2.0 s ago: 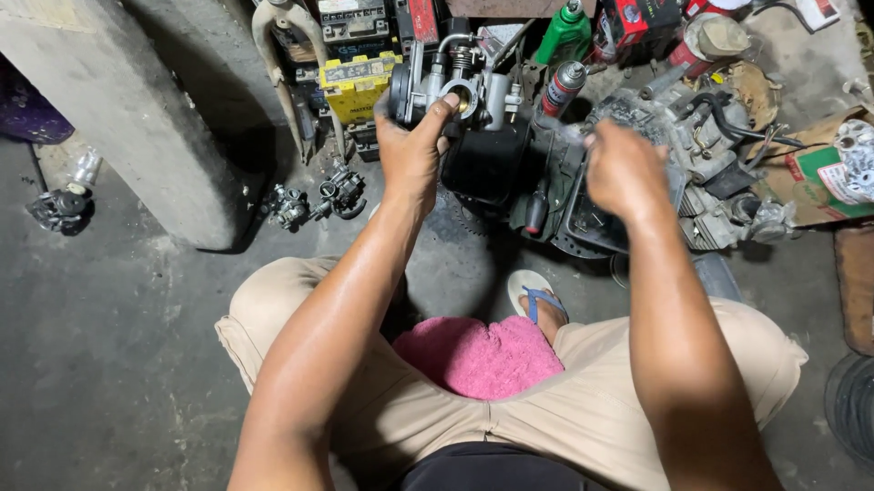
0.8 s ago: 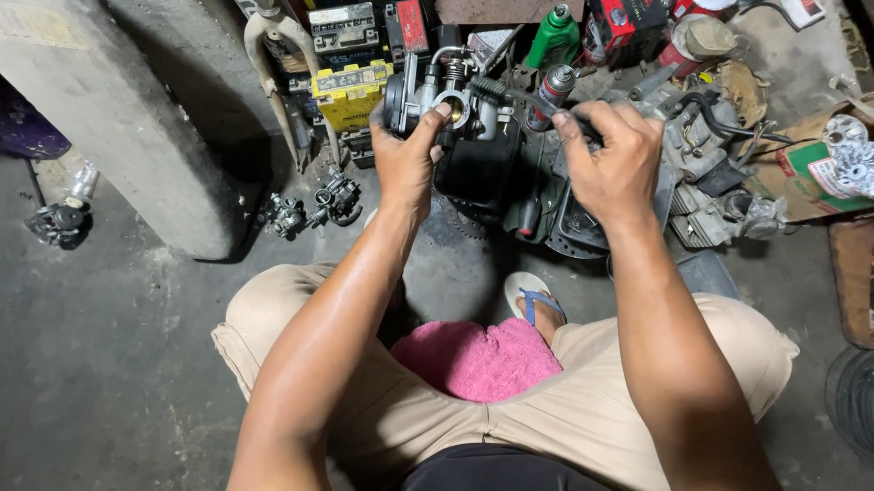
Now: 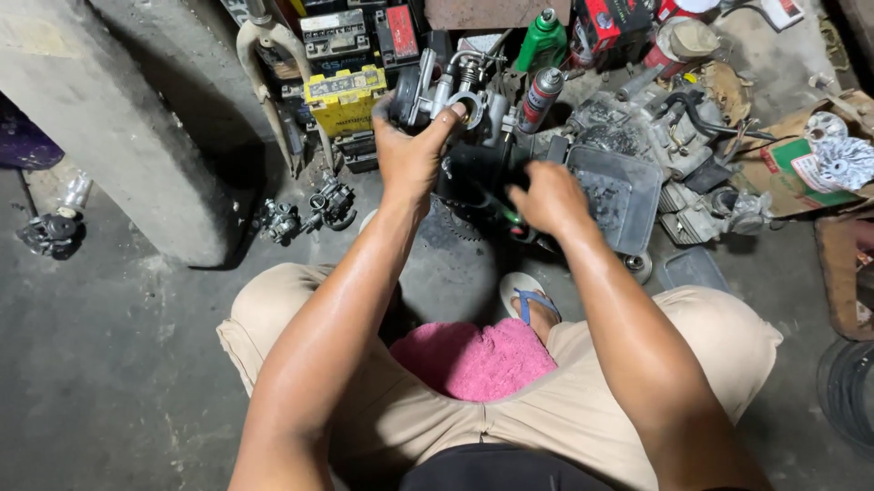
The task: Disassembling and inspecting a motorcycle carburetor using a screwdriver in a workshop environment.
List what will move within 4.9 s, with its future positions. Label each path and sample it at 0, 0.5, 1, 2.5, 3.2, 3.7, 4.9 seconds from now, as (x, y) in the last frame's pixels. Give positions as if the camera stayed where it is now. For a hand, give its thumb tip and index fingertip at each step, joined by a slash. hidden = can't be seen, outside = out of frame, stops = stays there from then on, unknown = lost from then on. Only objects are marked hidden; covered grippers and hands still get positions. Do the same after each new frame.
silver carburetor with black cap: (448, 98) (485, 68) (491, 77) (489, 82) (536, 77) (524, 79) (525, 80)
left hand: (459, 106)/(395, 96) (513, 84)/(447, 57) (509, 114)/(457, 42) (513, 99)/(450, 72) (478, 82)/(478, 66) (500, 84)/(502, 71) (475, 69)/(490, 79)
right hand: (515, 193)/(528, 180) (522, 128)/(565, 39) (542, 75)/(534, 49) (511, 158)/(545, 67) (539, 102)/(547, 100) (534, 90)/(524, 94) (578, 78)/(540, 81)

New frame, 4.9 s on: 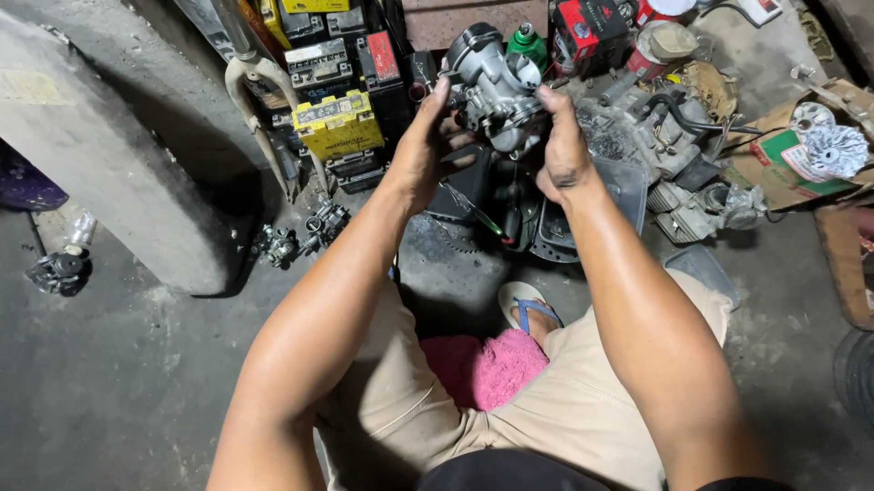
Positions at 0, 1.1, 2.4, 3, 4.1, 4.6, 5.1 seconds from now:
silver carburetor with black cap: (494, 93) (472, 104) (546, 103) (549, 104) (471, 75) stops
left hand: (441, 86)/(462, 95) (459, 85)/(434, 119) (542, 90)/(469, 109) (549, 87)/(471, 102) (450, 60)/(474, 83) (439, 54)/(472, 80) (439, 54)/(471, 83)
right hand: (545, 87)/(512, 92) (563, 81)/(527, 112) (575, 224)/(583, 220) (571, 215)/(571, 213) (492, 133)/(509, 114) (502, 118)/(503, 104) (511, 109)/(513, 103)

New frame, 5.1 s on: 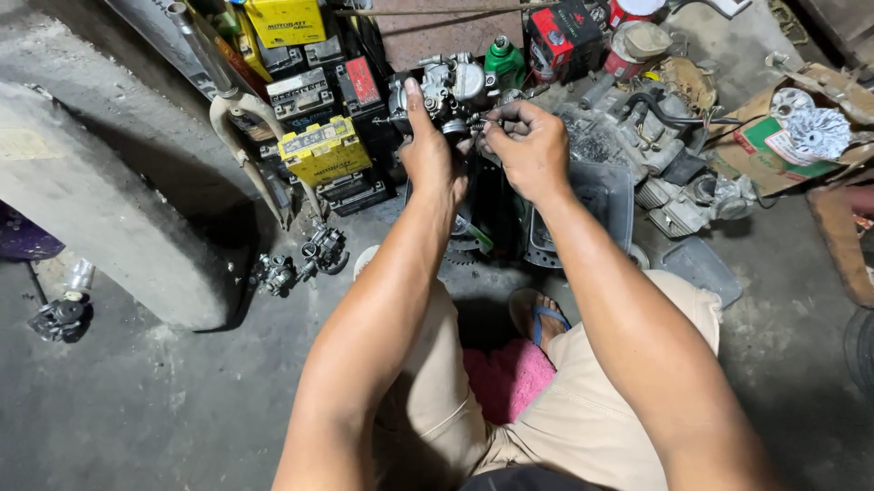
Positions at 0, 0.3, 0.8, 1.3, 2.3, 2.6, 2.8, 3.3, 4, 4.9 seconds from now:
silver carburetor with black cap: (442, 93) (443, 92) (443, 99) (443, 99) (445, 97) (448, 99) (448, 98) (449, 100) (458, 101) (460, 100)
small metal screw: (485, 120) (485, 121) (477, 122) (480, 121) (481, 123) (483, 121) (484, 120) (488, 117) (499, 100) (501, 93)
left hand: (410, 82)/(446, 104) (414, 83)/(428, 119) (419, 87)/(428, 113) (417, 84)/(433, 120) (422, 82)/(412, 132) (428, 86)/(414, 132) (436, 85)/(419, 129) (433, 82)/(417, 129) (455, 89)/(419, 122) (451, 89)/(425, 122)
right hand: (488, 126)/(490, 119) (484, 126)/(497, 124) (481, 127)/(479, 115) (483, 125)/(482, 115) (490, 130)/(486, 117) (484, 130)/(482, 121) (479, 139)/(486, 123) (485, 123)/(494, 115) (500, 108)/(507, 93) (508, 94)/(514, 94)

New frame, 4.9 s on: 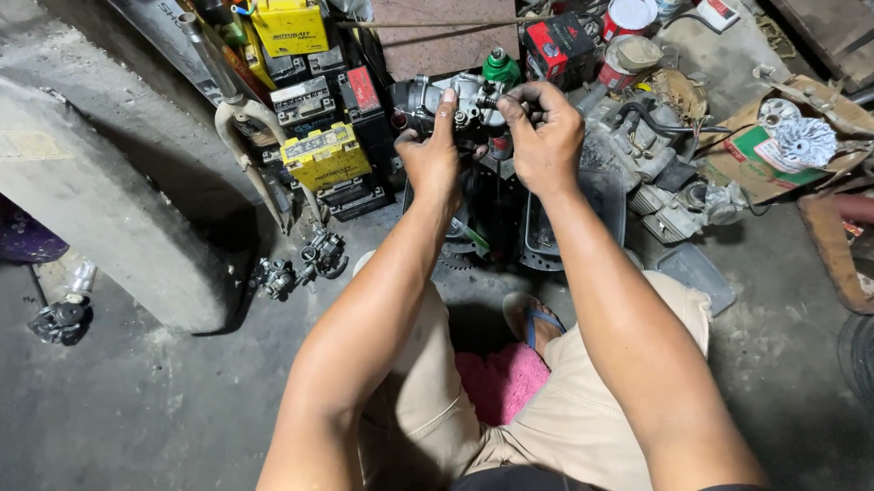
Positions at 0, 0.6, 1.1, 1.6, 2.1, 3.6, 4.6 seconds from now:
right hand: (504, 100)/(509, 100) (503, 98)/(508, 102) (503, 88)/(516, 96) (490, 94)/(498, 108) (485, 102)/(496, 98) (487, 106)/(491, 86) (487, 106)/(499, 97)

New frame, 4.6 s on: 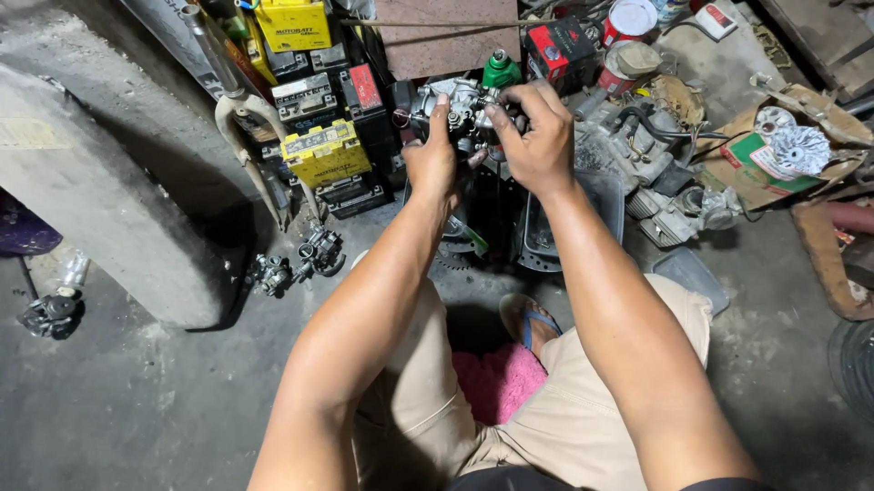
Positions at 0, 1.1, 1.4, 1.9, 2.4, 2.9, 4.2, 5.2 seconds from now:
left hand: (443, 95)/(424, 138) (451, 93)/(439, 134) (452, 94)/(447, 127) (451, 97)/(444, 131) (456, 97)/(441, 133) (455, 101)/(440, 133) (465, 91)/(450, 129) (466, 90)/(444, 136)
right hand: (491, 106)/(503, 97) (494, 110)/(501, 101) (488, 114)/(503, 99) (498, 107)/(507, 109) (485, 120)/(512, 102) (494, 111)/(513, 111) stops

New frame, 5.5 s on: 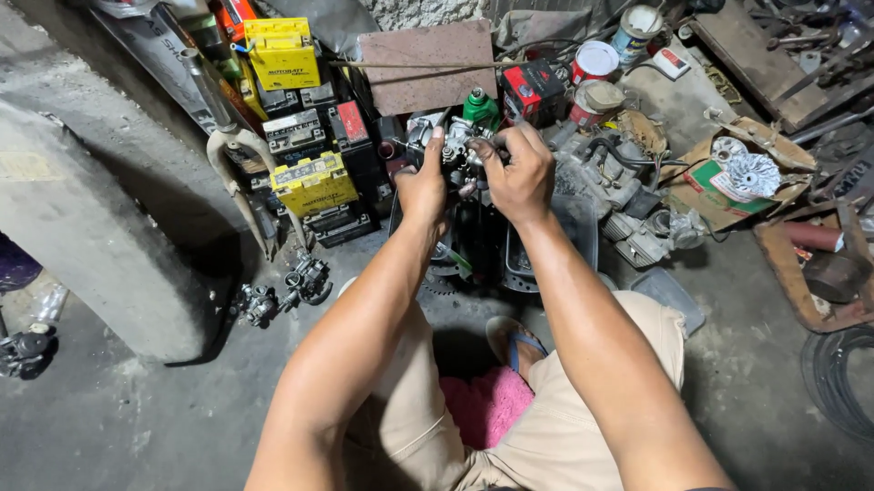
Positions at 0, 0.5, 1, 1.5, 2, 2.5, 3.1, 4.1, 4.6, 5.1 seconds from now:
silver carburetor with black cap: (453, 145) (454, 144) (448, 145) (448, 143) (432, 141) (426, 138) (430, 139) (391, 143) (374, 152) (385, 153)
screwdriver with black and red handle: hidden hidden hidden hidden hidden hidden hidden (513, 164) (475, 179) (474, 175)
left hand: (437, 132)/(416, 171) (444, 127)/(428, 164) (440, 120)/(422, 159) (429, 125)/(417, 160) (414, 121)/(403, 166) (403, 123)/(398, 163) (416, 117)/(409, 160) (347, 124)/(380, 144) (348, 138)/(363, 154) (366, 144)/(360, 172)
right hand: (472, 140)/(494, 150) (471, 139)/(490, 139) (479, 141)/(485, 136) (519, 131)/(511, 128) (461, 240)/(460, 237) (480, 237)/(497, 232) (489, 242)/(491, 237) (527, 174)/(522, 161) (490, 190)/(488, 172) (491, 184)/(488, 167)

